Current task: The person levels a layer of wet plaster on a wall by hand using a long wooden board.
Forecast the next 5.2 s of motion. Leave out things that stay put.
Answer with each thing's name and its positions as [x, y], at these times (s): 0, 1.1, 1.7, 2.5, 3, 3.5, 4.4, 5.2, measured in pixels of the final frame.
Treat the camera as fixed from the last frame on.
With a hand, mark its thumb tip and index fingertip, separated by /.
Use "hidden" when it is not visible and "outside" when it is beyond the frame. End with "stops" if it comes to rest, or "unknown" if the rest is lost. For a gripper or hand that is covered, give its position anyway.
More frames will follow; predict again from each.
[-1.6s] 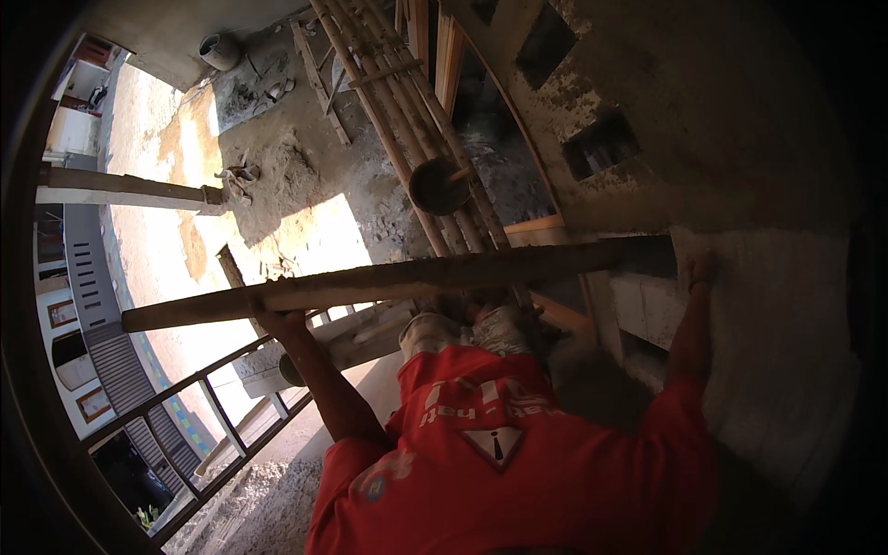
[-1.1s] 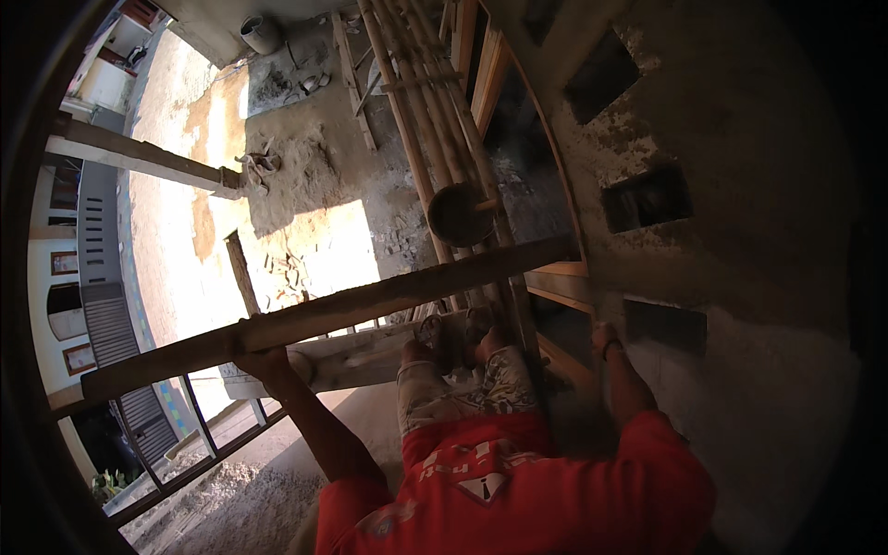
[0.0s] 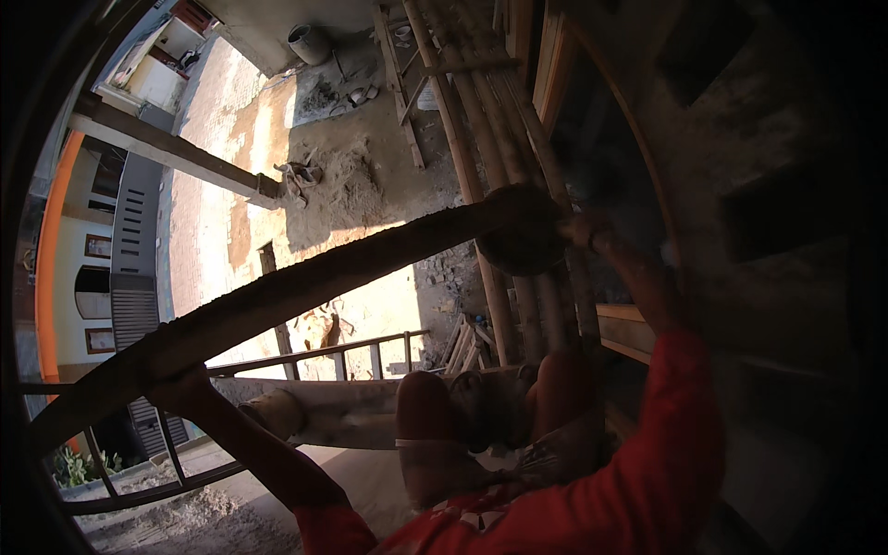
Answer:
long wooden board: [277, 296] [70, 156] [148, 181] hidden hidden hidden hidden hidden
metal plastering trowel: [558, 226] [454, 186] [665, 228] hidden hidden hidden hidden hidden
left hand: [178, 336]/[156, 334] [273, 135]/[228, 122] [57, 207]/[49, 183] unknown
right hand: [563, 233]/[568, 221] [451, 380]/[480, 297] [566, 286]/[575, 274] unknown

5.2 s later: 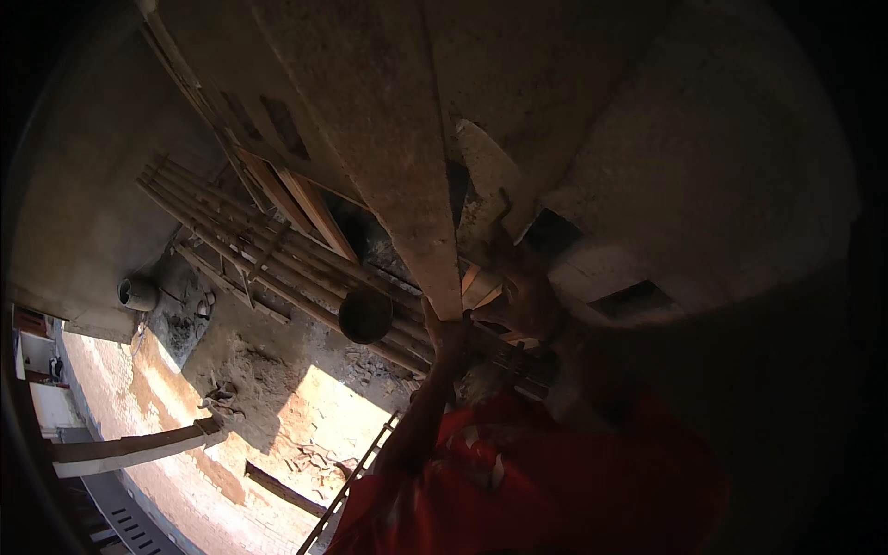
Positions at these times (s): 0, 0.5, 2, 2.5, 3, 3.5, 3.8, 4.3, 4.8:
long wooden board: [388, 139] [721, 306] [676, 315] [674, 304] [675, 306] [653, 311] [653, 311] hidden hidden
metal plastering trowel: [493, 180] [701, 252] [687, 351] [682, 348] [678, 355] [557, 404] [522, 372] [459, 316] [377, 304]
left hand: [471, 308]/[438, 291] [587, 352]/[587, 310] [360, 393]/[348, 380] [359, 416]/[347, 407] [361, 385]/[351, 375] [370, 411]/[361, 405] [379, 423]/[368, 420] [446, 488]/[440, 493] [397, 429]/[390, 431]
right hand: [475, 311]/[485, 245] [620, 342]/[650, 312] [646, 321]/[666, 337] [644, 311]/[663, 330] [638, 335]/[657, 340] [551, 417]/[553, 406] [548, 364]/[548, 348] [477, 325]/[470, 311] [385, 301]/[385, 296]

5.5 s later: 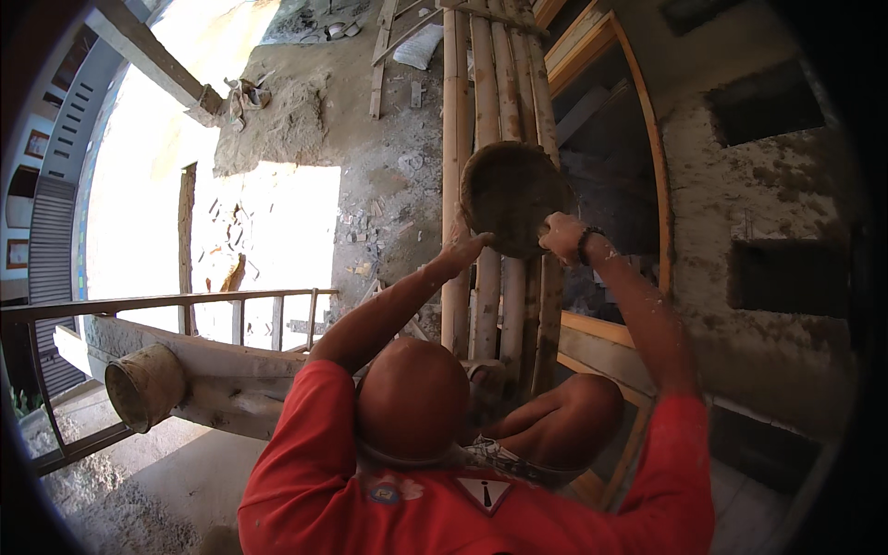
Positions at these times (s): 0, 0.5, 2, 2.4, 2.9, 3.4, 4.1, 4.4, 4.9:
metal plastering trowel: [530, 222] [522, 193] [544, 176] [595, 218] [602, 232] [564, 235] [601, 232] [595, 235] [607, 222]
left hand: [495, 237]/[459, 201] [486, 215]/[458, 175] [483, 210]/[471, 168] [516, 237]/[516, 196] [569, 238]/[568, 216] [527, 211]/[533, 186] [545, 143]/[543, 142] [536, 168]/[542, 160] [534, 147]/[537, 134]
right hand: [557, 247]/[553, 236] [549, 210]/[547, 201] [564, 196]/[563, 193] [610, 251]/[616, 231] [608, 264]/[601, 264] [563, 262]/[572, 241] [601, 267]/[604, 255] [596, 275]/[600, 264] [602, 256]/[615, 237]

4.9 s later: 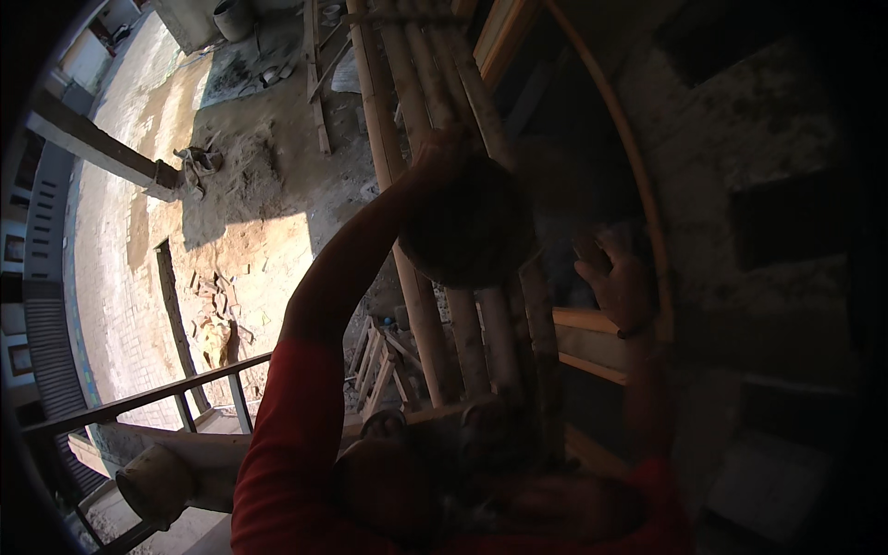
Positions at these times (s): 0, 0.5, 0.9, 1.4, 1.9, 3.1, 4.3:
metal plastering trowel: [576, 219] [569, 237] [554, 218] [593, 228] [515, 293] [476, 227] [512, 233]
dark mortar bucket: [466, 222] [461, 227] [461, 220] [459, 217] [456, 226] [455, 212] [460, 247]
left hand: [467, 149]/[467, 133] [470, 150]/[473, 144] [470, 222]/[472, 205] [496, 277]/[497, 261] [425, 295]/[431, 265] [452, 279]/[445, 269] [417, 226]/[410, 211]
right hand: [579, 264]/[590, 235] [581, 295]/[588, 273] [584, 268]/[587, 236] [604, 285]/[605, 272] [536, 344]/[533, 329] [496, 257]/[488, 246] [524, 244]/[522, 233]

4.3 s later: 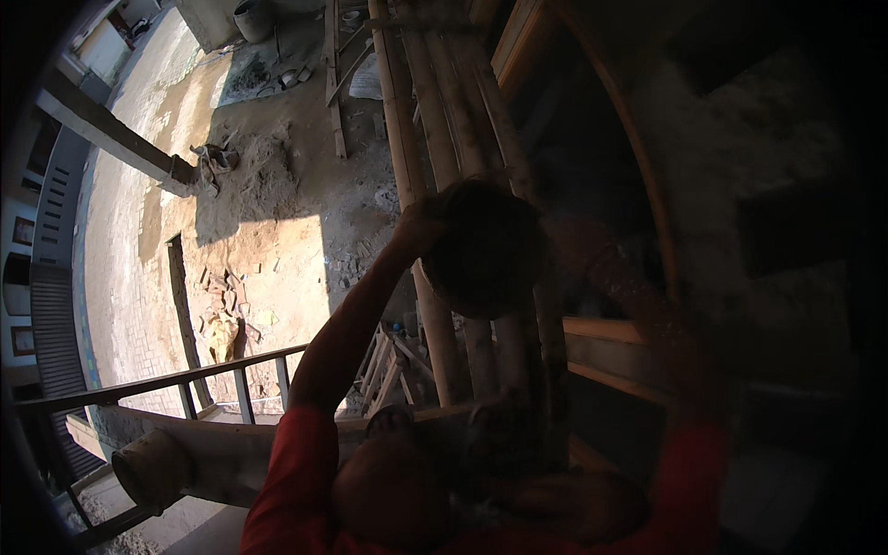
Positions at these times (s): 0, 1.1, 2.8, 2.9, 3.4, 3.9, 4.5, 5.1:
metal plastering trowel: [534, 236] [485, 232] [479, 281] [486, 275] [524, 259] [545, 266] [496, 256] [502, 310]
dark mortar bucket: [483, 248] [477, 257] [479, 260] [480, 257] [479, 254] [502, 261] [488, 271] [481, 277]
left hand: [443, 223]/[437, 209] [451, 223]/[455, 209] [427, 246]/[429, 223] [424, 242]/[427, 221] [441, 229]/[440, 210] [448, 225]/[451, 209] [457, 239]/[463, 224] [437, 258]/[438, 234]
right hand: [545, 248]/[544, 237] [517, 260]/[520, 253] [478, 294]/[467, 298] [491, 283]/[478, 288] [540, 278]/[536, 260] [546, 287]/[534, 266] [526, 271]/[520, 264] [525, 350]/[505, 339]

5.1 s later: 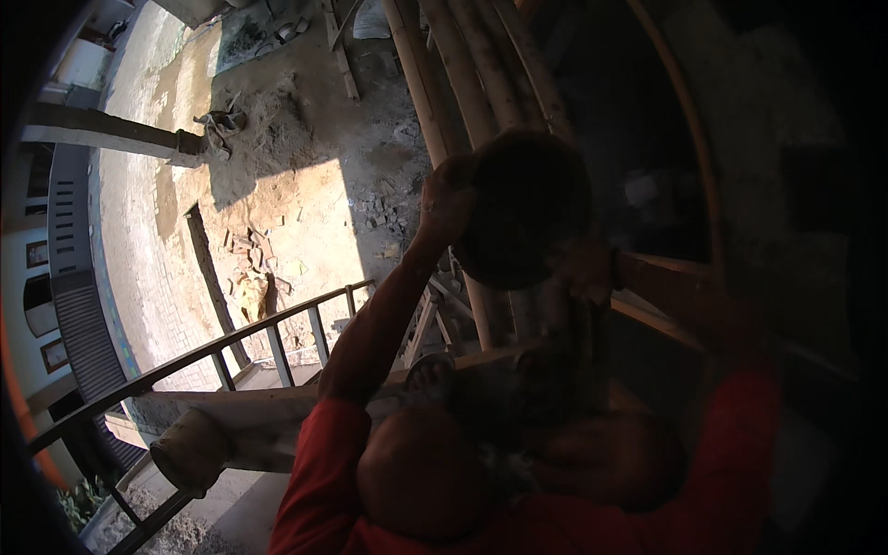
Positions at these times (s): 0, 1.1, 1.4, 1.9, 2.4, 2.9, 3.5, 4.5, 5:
metal plastering trowel: [544, 243] [539, 208] [558, 200] [554, 215] [533, 199] [530, 178] [529, 235] [520, 187] [543, 196]
dark mortar bucket: [520, 208] [518, 189] [512, 185] [522, 186] [519, 190] [519, 202] [504, 199] [497, 179] [513, 177]
left hand: [470, 190]/[468, 162] [468, 158]/[465, 140] [465, 154]/[464, 139] [471, 152]/[473, 139] [469, 156]/[471, 139] [482, 171]/[480, 151] [451, 181]/[448, 158] [444, 167]/[438, 151] [473, 155]/[464, 138]
right hand: [570, 287]/[549, 275] [548, 234]/[545, 233] [578, 213]/[572, 200] [565, 244]/[561, 232] [551, 224]/[540, 206] [562, 190]/[555, 175] [556, 260]/[541, 244] [544, 199]/[532, 184] [565, 209]/[553, 197]

